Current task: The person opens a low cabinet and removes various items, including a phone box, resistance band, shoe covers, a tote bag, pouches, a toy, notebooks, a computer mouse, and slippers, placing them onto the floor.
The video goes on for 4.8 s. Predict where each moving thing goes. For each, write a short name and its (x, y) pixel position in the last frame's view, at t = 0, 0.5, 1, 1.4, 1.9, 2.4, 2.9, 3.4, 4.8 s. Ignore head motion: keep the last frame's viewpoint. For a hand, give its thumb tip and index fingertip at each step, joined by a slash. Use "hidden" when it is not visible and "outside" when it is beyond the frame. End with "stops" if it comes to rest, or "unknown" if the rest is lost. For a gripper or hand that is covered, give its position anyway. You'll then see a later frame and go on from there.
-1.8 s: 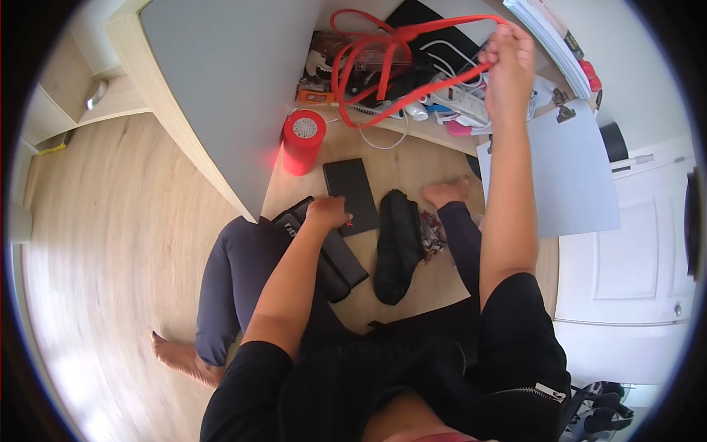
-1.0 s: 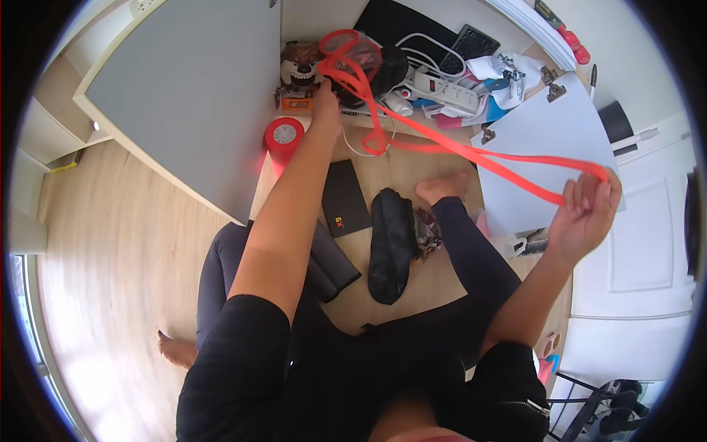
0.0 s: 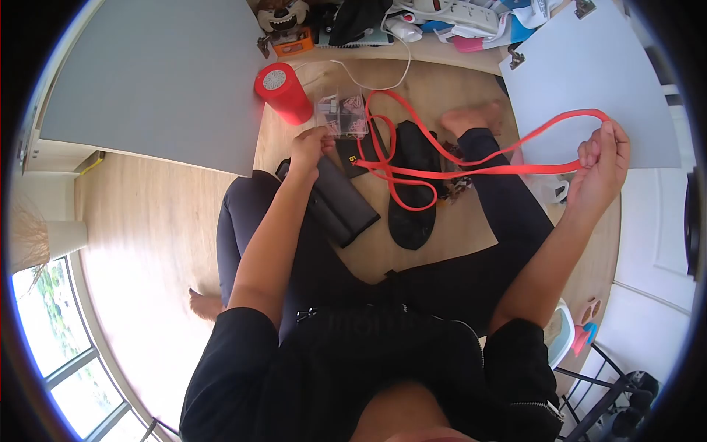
red resistance band: (453, 168) (472, 174) (528, 168) (485, 95) (572, 45) (548, 56) (411, 55) (506, 123) hidden
clear plastic box of pink clips: (341, 116) (341, 122) (362, 147) stops
left hand: (325, 127)/(329, 129) (338, 139)/(320, 131) (492, 171)/(499, 163) unknown
right hand: (608, 123)/(604, 118) (602, 129)/(594, 109) (683, 241)/(680, 210) (660, 195)/(657, 169) (594, 135)/(633, 108) (629, 86)/(620, 75) (613, 129)/(601, 120) (547, 99)/(553, 50) unknown

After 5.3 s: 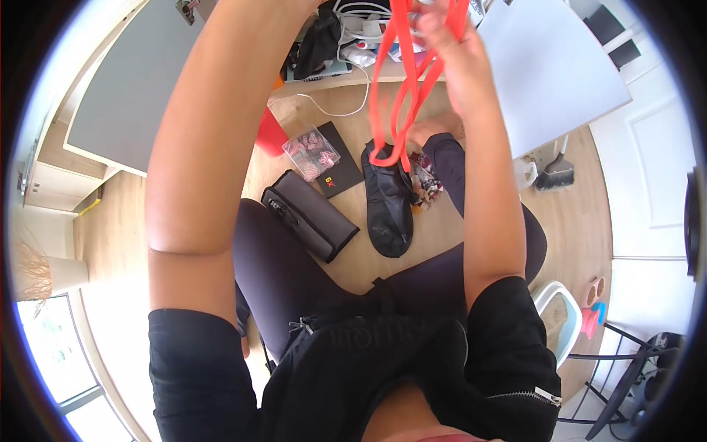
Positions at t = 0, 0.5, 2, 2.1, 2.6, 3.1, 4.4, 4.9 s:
red resistance band: hidden (435, 57) (399, 70) (392, 65) (390, 82) (369, 107) (372, 127) (365, 140)

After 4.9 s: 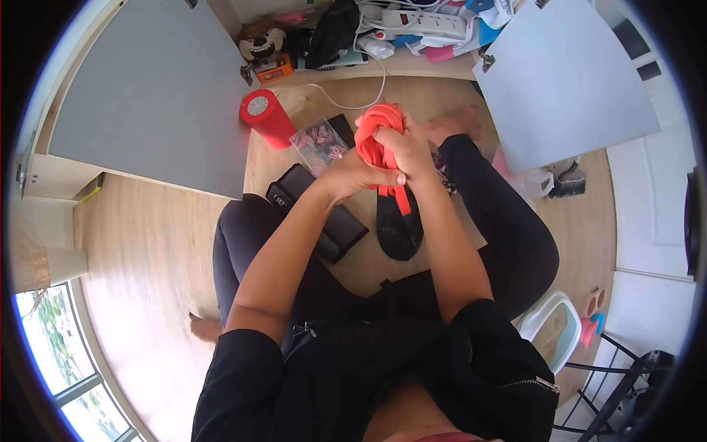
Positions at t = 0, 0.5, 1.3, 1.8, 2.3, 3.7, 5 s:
red resistance band: (381, 138) (382, 119) (367, 125) (360, 134) (389, 122) (431, 147) (431, 147)
clear plastic box of pink clips: (320, 147) (320, 147) (320, 147) hidden hidden (328, 140) (301, 141)
left hand: (406, 173)/(402, 147) (389, 140)/(387, 129) (344, 116)/(350, 60) (368, 99)/(358, 89) (373, 77)/(380, 68) (325, 133)/(335, 132) (321, 134)/(327, 131)
right hand: (377, 128)/(373, 112) (360, 124)/(395, 105) (361, 170)/(365, 157) (349, 172)/(372, 123) (373, 154)/(378, 142) (436, 149)/(443, 151) (363, 23)/(371, 19)

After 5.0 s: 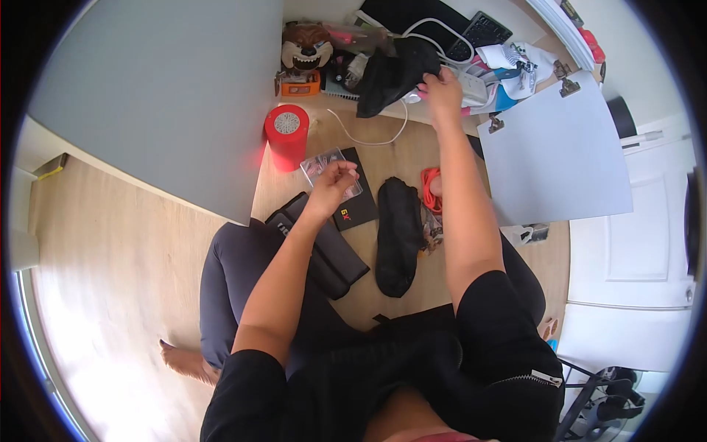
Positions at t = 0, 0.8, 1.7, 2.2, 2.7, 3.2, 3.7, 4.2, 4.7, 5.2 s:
clear plastic box of pink clips: (330, 175) (339, 186) stops
black shoe cover with white sole: (398, 236) (398, 236) (398, 236) (397, 253) (451, 196) (484, 190) (434, 271) (434, 271) (434, 271) (401, 245)
black shoe cover with white sole: (392, 75) (464, 146) (431, 168) (404, 164) (406, 151) (427, 162) (408, 179) (420, 157) (450, 246) (462, 245)
left hand: (353, 171)/(355, 168) (354, 179)/(357, 169) (333, 152)/(340, 145) (392, 63)/(387, 67) (434, 60)/(413, 59) (464, 94)/(444, 91) (437, 72)/(409, 66) (366, 66)/(355, 64) (384, 279)/(387, 257) (375, 221)/(361, 201)
right hand: (420, 71)/(424, 68) (516, 110)/(519, 92) (480, 161)/(485, 148) (405, 233)/(418, 218) (463, 206)/(465, 197) (494, 208)/(507, 189) (485, 197)/(486, 191) (477, 184)/(483, 174) (504, 205)/(496, 202) (503, 227)/(495, 230)

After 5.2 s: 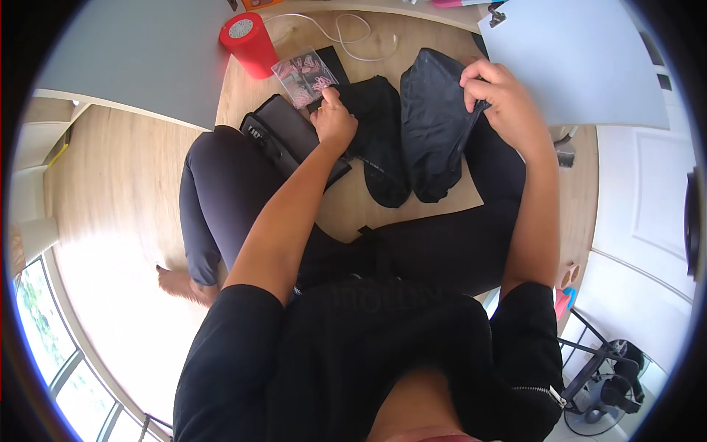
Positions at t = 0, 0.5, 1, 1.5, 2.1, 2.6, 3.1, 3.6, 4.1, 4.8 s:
black shoe cover with white sole: (376, 135) (375, 130) (356, 121) (346, 133) (351, 134) (371, 152) (381, 125) (402, 81) (411, 114) (415, 128)
black shoe cover with white sole: (435, 122) (434, 121) (399, 128) (372, 133) (406, 117) (401, 112) (411, 107) (452, 59) (454, 82) (460, 95)
left hand: (352, 115)/(334, 95) (356, 83)/(352, 49) (336, 96)/(340, 63) (336, 103)/(338, 77) (337, 98)/(338, 75) (380, 73)/(373, 72) (432, 61)/(426, 44) (432, 27)/outside (505, 50)/(507, 8) (515, 52)/(511, 26)
right hand: (493, 104)/(479, 104) (484, 103)/(474, 104) (444, 101)/(440, 103) (393, 110)/(375, 85) (438, 96)/(446, 86) (386, 112)/(393, 86) (432, 102)/(439, 89) (459, 98)/(472, 95) (434, 100)/(429, 90) (448, 102)/(406, 84)

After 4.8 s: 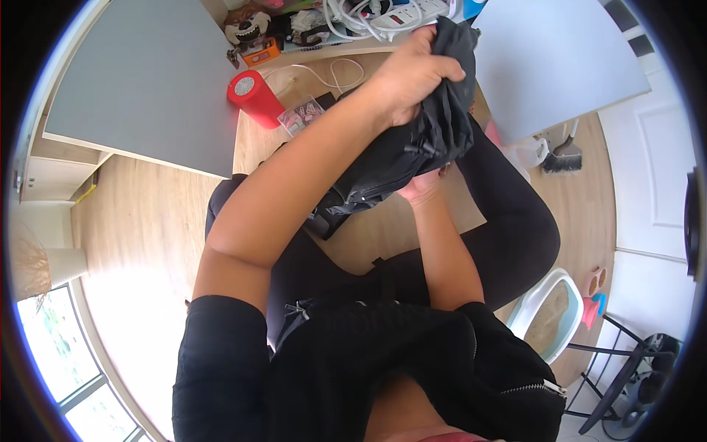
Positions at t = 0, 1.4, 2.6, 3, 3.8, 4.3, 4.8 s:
black shoe cover with white sole: (392, 160) (367, 91) (323, 74) (311, 81) (294, 93) hidden hidden
black shoe cover with white sole: (433, 122) (392, 88) (354, 84) (325, 114) (305, 145) (371, 186) (384, 189)
left hand: (465, 68)/(461, 43) (364, 95)/(376, 81) (342, 97)/(359, 92) (287, 72)/(310, 73) (260, 121)/(280, 112) (336, 164)/(321, 148) (360, 186)/(360, 158)
right hand: (429, 130)/(390, 121) (408, 125)/(417, 71) (329, 130)/(358, 84) (369, 115)/(381, 78) (348, 183)/(354, 154) (404, 198)/(404, 178) (412, 200)/(421, 181)

